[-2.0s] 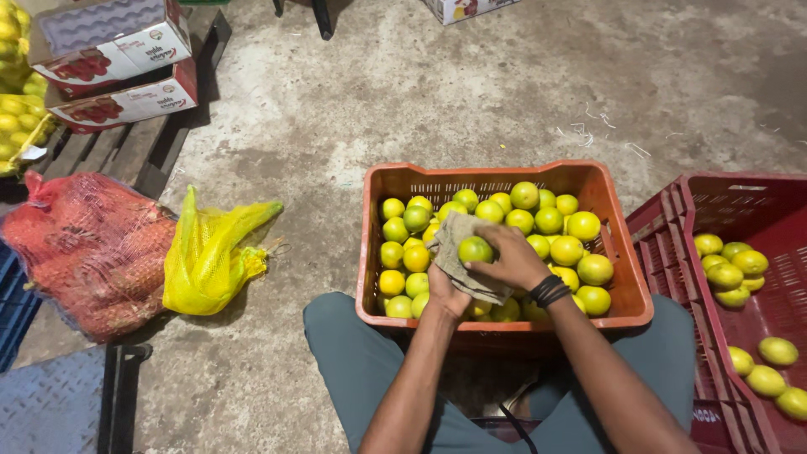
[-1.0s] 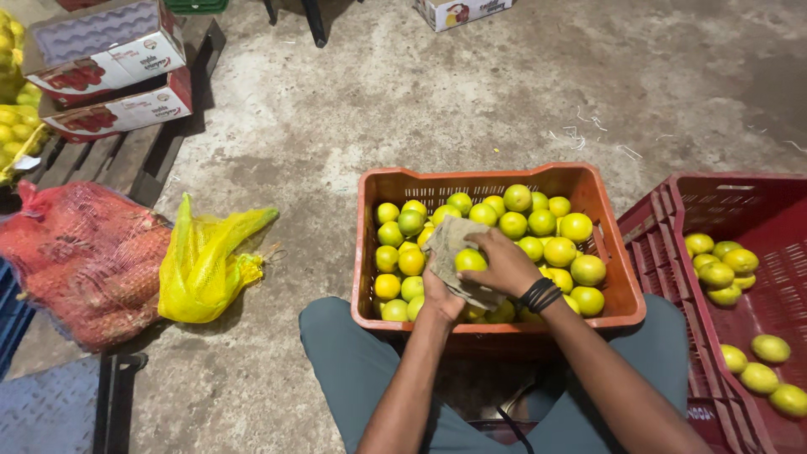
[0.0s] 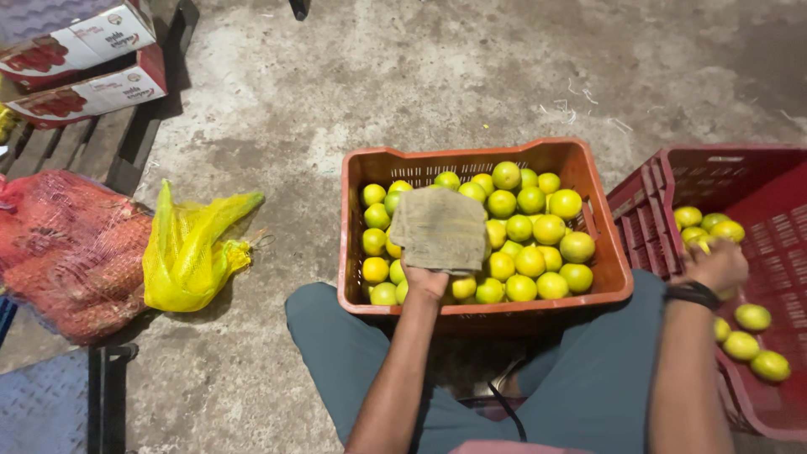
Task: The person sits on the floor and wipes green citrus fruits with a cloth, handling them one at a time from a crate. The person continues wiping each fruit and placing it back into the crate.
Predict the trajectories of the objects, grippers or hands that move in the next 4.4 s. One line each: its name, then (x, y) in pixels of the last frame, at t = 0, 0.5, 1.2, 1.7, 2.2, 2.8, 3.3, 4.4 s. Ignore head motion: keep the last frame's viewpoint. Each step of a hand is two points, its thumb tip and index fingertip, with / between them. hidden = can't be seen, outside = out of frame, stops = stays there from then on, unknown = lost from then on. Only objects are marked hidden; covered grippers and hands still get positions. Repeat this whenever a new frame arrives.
grey-beige wiping cloth: (440, 230) (436, 232) (446, 229) (442, 229) (443, 228) (446, 228) (452, 227) (424, 208)
green citrus fruit: (633, 228) (712, 285) stops
yellow-green citrus fruit: (547, 259) (538, 261) (459, 222) (454, 227) (452, 234) (453, 243) (454, 233) (428, 207)
left hand: (406, 235)/(427, 217) (385, 243)/(413, 213) (403, 228)/(435, 206) (409, 228)/(436, 209) (409, 229)/(440, 211) (411, 229)/(439, 211) (406, 226)/(437, 205) (381, 212)/(410, 189)
right hand: (724, 234)/(722, 229) (527, 258)/(533, 246) (462, 238)/(470, 194) (457, 229)/(462, 204) (449, 241)/(452, 215) (451, 248)/(453, 225) (463, 240)/(481, 195) outside

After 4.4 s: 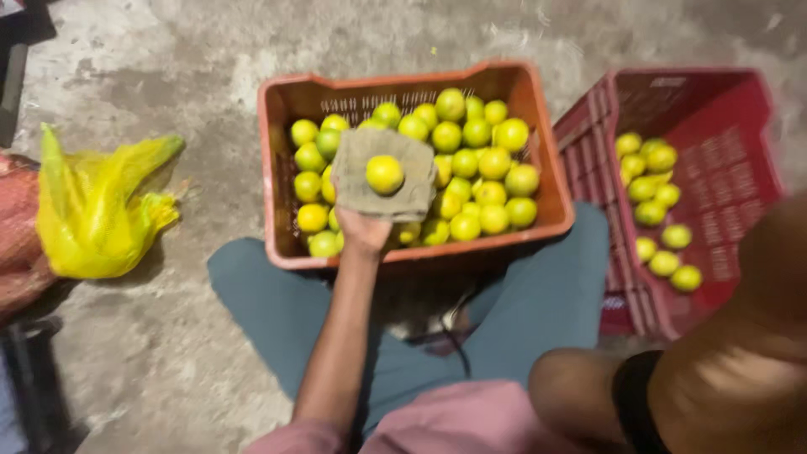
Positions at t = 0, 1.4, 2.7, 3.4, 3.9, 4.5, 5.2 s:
grey-beige wiping cloth: (383, 174) (405, 199) (411, 190) (410, 195) (412, 195) (413, 196) (406, 201)
yellow-green citrus fruit: (385, 174) (418, 197) (410, 218) (411, 218) (409, 229) (413, 217) (418, 205)
left hand: (336, 176)/(368, 152) (373, 197)/(400, 177) (368, 194)/(401, 175) (369, 200)/(402, 183) stops

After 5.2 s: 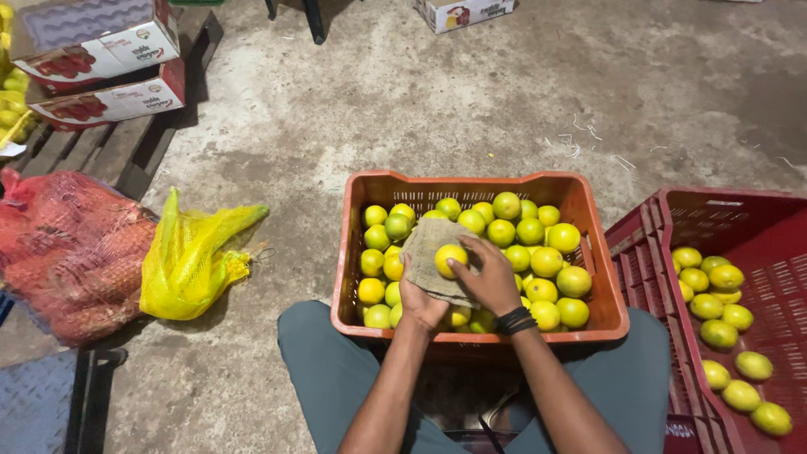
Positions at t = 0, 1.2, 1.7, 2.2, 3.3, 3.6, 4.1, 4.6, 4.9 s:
grey-beige wiping cloth: (439, 257) (445, 231) (439, 236) (438, 235) (446, 232) (440, 232) (438, 235) (436, 236) (442, 232)
yellow-green citrus fruit: (451, 261) (456, 244) (457, 240) (447, 253) (448, 253) (452, 244) (455, 241) (455, 240) (448, 253)
left hand: (404, 255)/(434, 239) (405, 232)/(437, 217) (396, 235)/(430, 216) stops
right hand: (449, 267)/(458, 240) (448, 262)/(465, 231) (453, 260)/(464, 229) (448, 258)/(457, 238) (441, 265)/(453, 242) (445, 260)/(457, 230) (449, 253)/(458, 228) (448, 253)/(454, 224) (447, 259)/(455, 236)

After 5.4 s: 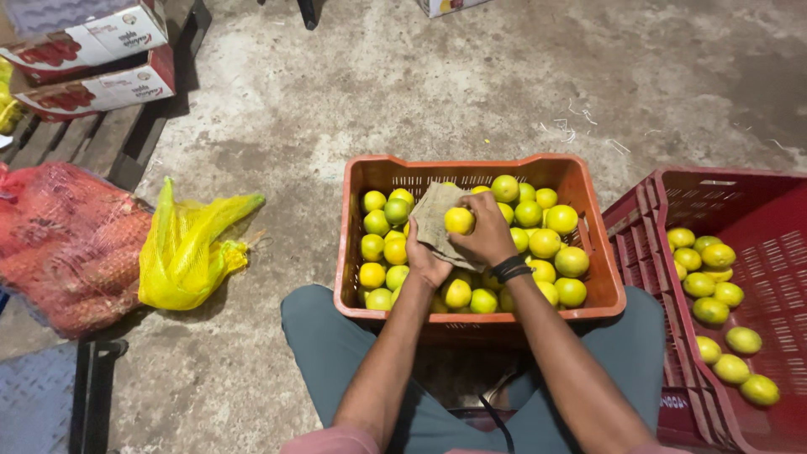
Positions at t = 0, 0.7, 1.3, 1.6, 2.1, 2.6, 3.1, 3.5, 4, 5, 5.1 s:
right hand: (450, 235)/(459, 206) (460, 242)/(454, 215) (452, 241)/(458, 208) (450, 233)/(466, 205) (453, 230)/(471, 199) (450, 237)/(465, 212) (452, 240)/(457, 204) (450, 234)/(462, 202) (452, 237)/(457, 207) (700, 240)/(706, 237) (604, 237)/(609, 225)

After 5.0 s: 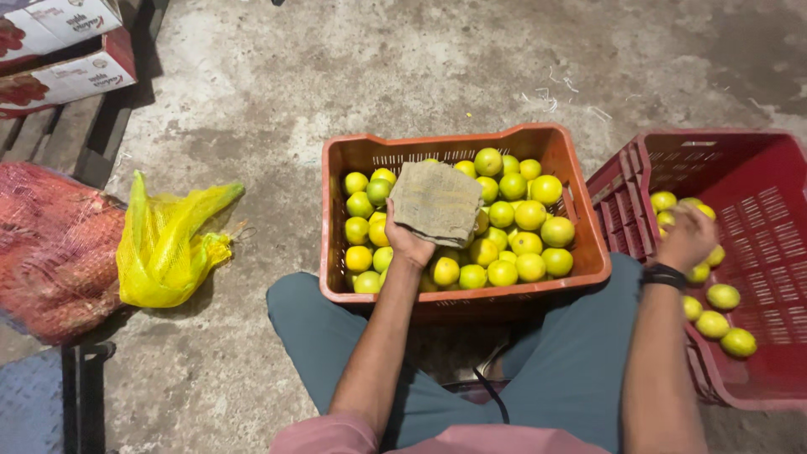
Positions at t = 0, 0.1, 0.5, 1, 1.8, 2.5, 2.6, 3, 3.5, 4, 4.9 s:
grey-beige wiping cloth: (436, 202) (437, 202) (416, 196) (435, 198) (433, 195) (422, 205) (419, 204) (418, 208) (425, 210) (420, 212) (419, 199)
yellow citrus fruit: (445, 271) (445, 271) (443, 275) (468, 191) (442, 227) (437, 214) (438, 211) (436, 207) (447, 208) (440, 208) (436, 201)
left hand: (387, 199)/(416, 181) (385, 200)/(417, 182) (368, 210)/(391, 184) (389, 196)/(435, 180) (410, 198)/(438, 189) (389, 205)/(416, 187) (390, 205)/(417, 186) (395, 204)/(420, 187) (396, 206)/(422, 190) (391, 208)/(418, 192) (379, 204)/(415, 182)
right hand: (681, 207)/(687, 203) (588, 208)/(593, 196) (440, 289)/(436, 260) (477, 195)/(477, 176) (439, 224)/(449, 210) (439, 221)/(443, 201) (437, 225)/(443, 192) (432, 224)/(439, 191) (439, 218)/(447, 193) (432, 209)/(442, 192) (434, 218)/(444, 187)

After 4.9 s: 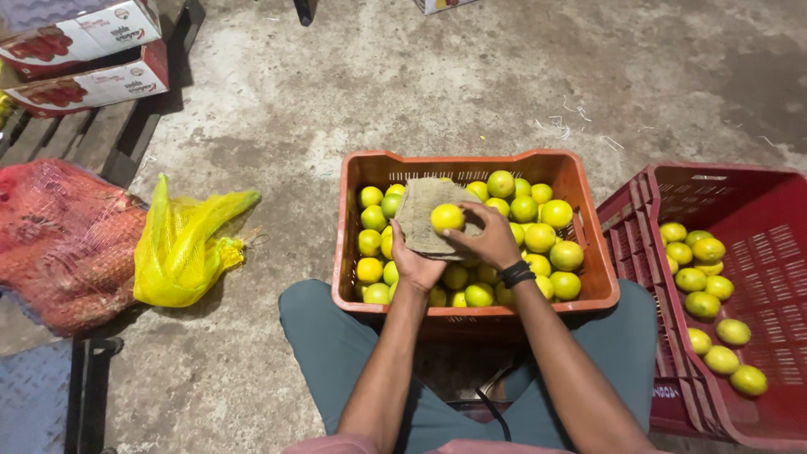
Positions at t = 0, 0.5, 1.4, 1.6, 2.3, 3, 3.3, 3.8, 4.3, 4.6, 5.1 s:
yellow citrus fruit: (448, 219) (450, 209) (449, 226) (441, 246) (450, 236) (441, 240) (455, 222) (448, 221) (448, 216) (441, 228) (452, 215)
right hand: (445, 236)/(456, 207) (448, 233)/(461, 198) (445, 239)/(457, 208) (444, 256)/(448, 228) (449, 239)/(452, 216) (443, 238)/(452, 225) (448, 241)/(460, 205) (449, 240)/(453, 205) (444, 233)/(451, 202) (439, 235)/(448, 209) (443, 234)/(453, 203)

